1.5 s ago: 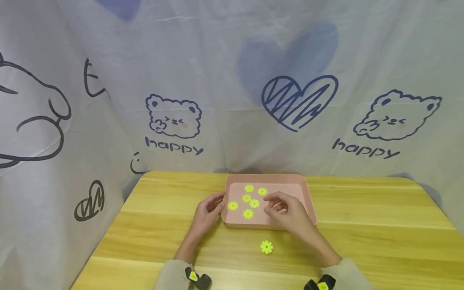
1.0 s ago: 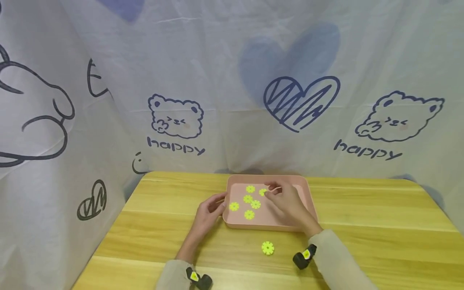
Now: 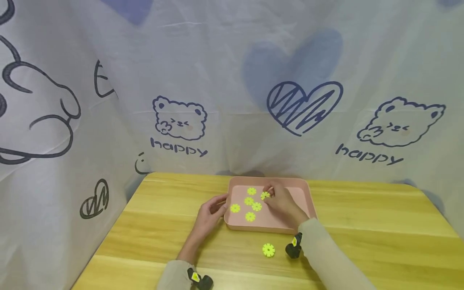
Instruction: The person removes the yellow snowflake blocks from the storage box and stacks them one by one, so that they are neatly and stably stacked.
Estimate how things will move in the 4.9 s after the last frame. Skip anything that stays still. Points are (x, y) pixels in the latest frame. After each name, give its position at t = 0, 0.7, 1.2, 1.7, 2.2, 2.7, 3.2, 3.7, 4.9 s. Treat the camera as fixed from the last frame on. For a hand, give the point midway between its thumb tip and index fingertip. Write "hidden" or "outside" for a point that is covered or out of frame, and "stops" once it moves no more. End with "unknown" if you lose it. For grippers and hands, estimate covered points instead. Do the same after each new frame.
yellow snowflake block: (265, 196) (271, 198) (275, 198) (281, 202) (286, 205) (289, 212) (290, 219) (284, 225) (272, 244)
right hand: (261, 194) (267, 194) (271, 194) (277, 197) (283, 200) (284, 209) (284, 215) (280, 222) (268, 240)

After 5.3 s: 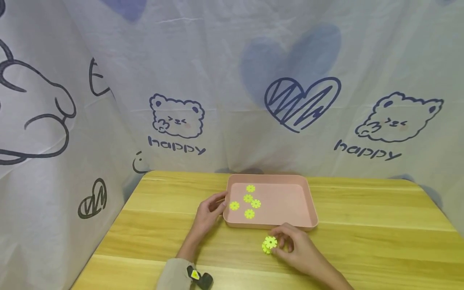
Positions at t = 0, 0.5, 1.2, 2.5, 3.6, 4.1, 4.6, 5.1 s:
right hand: (265, 237) (264, 240) (263, 241) (263, 241) (264, 242) (264, 242) (268, 236) (267, 212)

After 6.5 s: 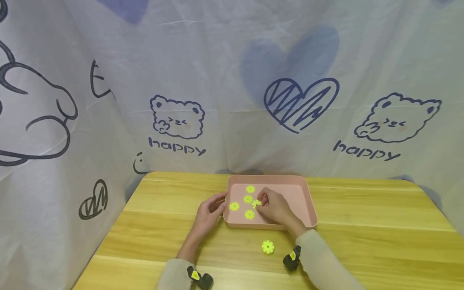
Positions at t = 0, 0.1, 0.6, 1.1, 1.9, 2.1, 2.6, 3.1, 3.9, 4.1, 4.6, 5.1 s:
yellow snowflake block: (257, 204) (258, 204) (265, 204) (273, 207) (282, 215) (283, 216) (282, 220) (281, 224) (273, 236) (273, 239) (271, 243) (269, 244)
right hand: (256, 201) (256, 200) (261, 199) (268, 201) (278, 209) (279, 211) (277, 216) (275, 221) (268, 232) (267, 235) (266, 238) (264, 241)

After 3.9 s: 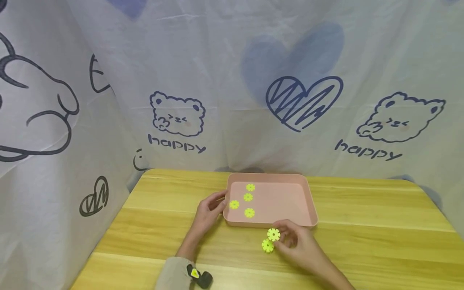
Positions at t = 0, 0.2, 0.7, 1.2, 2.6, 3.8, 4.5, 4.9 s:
yellow snowflake block: (273, 234) (273, 238) (271, 242) stops
right hand: (269, 230) (267, 234) (266, 237) (264, 239) stops

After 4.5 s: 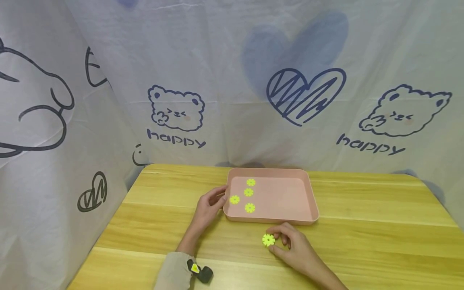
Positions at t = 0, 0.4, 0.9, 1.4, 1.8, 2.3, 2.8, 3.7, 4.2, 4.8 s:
yellow snowflake block: (249, 208) (249, 208) (249, 208) (249, 208) (249, 208) (250, 208) (258, 200) (272, 209) (274, 223) (271, 234)
right hand: (264, 236) (264, 237) (265, 233) (267, 212) (257, 199) (247, 205) (254, 195) (268, 205) (270, 219) (268, 231)

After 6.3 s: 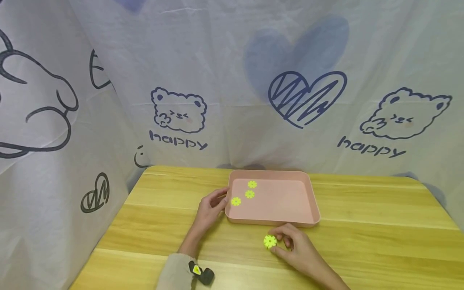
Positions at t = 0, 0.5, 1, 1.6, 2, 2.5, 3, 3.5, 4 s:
yellow snowflake block: (249, 194) (249, 194) (249, 194) (249, 194) (249, 194) (249, 194) (249, 194) (252, 195) (264, 195)
right hand: (266, 238) (266, 237) (266, 238) (266, 234) (264, 206) (251, 189) (248, 189) (250, 191) (260, 192)

